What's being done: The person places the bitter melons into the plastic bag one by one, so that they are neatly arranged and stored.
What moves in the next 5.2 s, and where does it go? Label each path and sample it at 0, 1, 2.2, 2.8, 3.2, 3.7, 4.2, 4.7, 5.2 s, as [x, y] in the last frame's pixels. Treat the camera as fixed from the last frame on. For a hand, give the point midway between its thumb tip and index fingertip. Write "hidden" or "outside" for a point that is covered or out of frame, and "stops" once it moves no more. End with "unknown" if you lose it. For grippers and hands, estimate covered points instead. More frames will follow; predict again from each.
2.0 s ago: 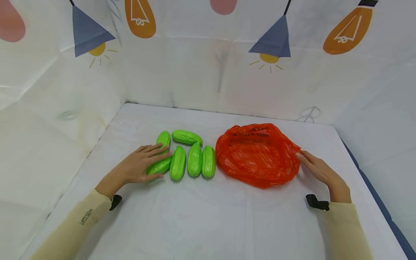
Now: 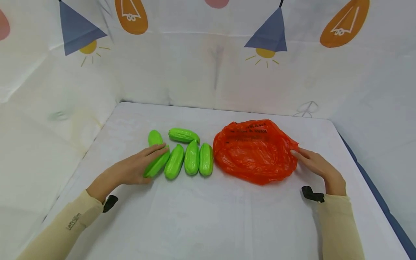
green bitter melon: [157, 164] [187, 141] [237, 137] [252, 141] [256, 147] [255, 148] [255, 147] [255, 148] [251, 147]
left hand: [158, 165] [190, 142] [244, 137] [258, 141] [262, 148] [262, 148] [260, 146] [260, 147] [262, 143]

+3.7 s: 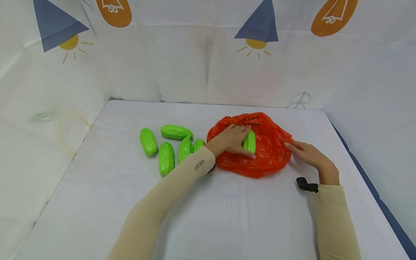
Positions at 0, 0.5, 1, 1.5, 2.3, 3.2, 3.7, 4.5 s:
left hand: [255, 142] [254, 140] [253, 141] [255, 137] [228, 132] unknown

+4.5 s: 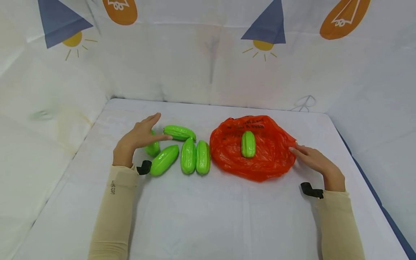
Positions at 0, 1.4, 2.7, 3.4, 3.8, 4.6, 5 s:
green bitter melon: [152, 146] hidden [157, 134] [174, 126] [190, 129] [206, 141] [211, 136]

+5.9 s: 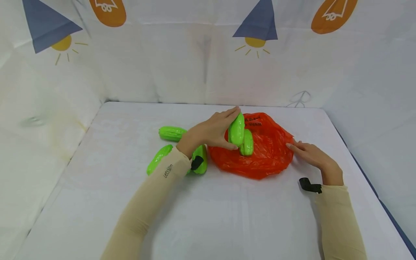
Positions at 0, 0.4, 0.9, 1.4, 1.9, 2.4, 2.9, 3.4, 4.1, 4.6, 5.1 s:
green bitter melon: [237, 130] [253, 135] [263, 139] [263, 144] stops
left hand: [240, 129] [258, 134] [268, 138] [268, 143] [266, 145] [265, 146] [263, 143] [256, 138] [243, 140] [223, 140] [210, 138]

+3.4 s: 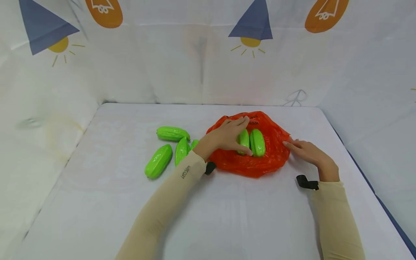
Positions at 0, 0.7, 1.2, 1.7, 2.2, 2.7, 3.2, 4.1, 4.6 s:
green bitter melon: [195, 144] [195, 144] [195, 144] [195, 144] [195, 144] [195, 144] [192, 153] [189, 140] [192, 136]
green bitter melon: [182, 151] [182, 151] [182, 151] [182, 151] [182, 151] [182, 151] [177, 161] [180, 157] [180, 157]
left hand: [253, 136] [240, 138] [221, 139] [208, 137] [187, 132] [195, 151] [197, 155] [194, 142] [199, 139]

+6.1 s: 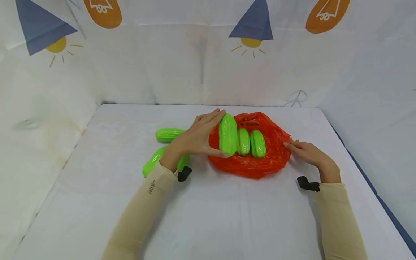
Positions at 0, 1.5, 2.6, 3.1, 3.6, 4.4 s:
green bitter melon: [228, 135] [235, 140] [235, 143] stops
left hand: [227, 134] [237, 138] [235, 141] [236, 141] [240, 140] [219, 143]

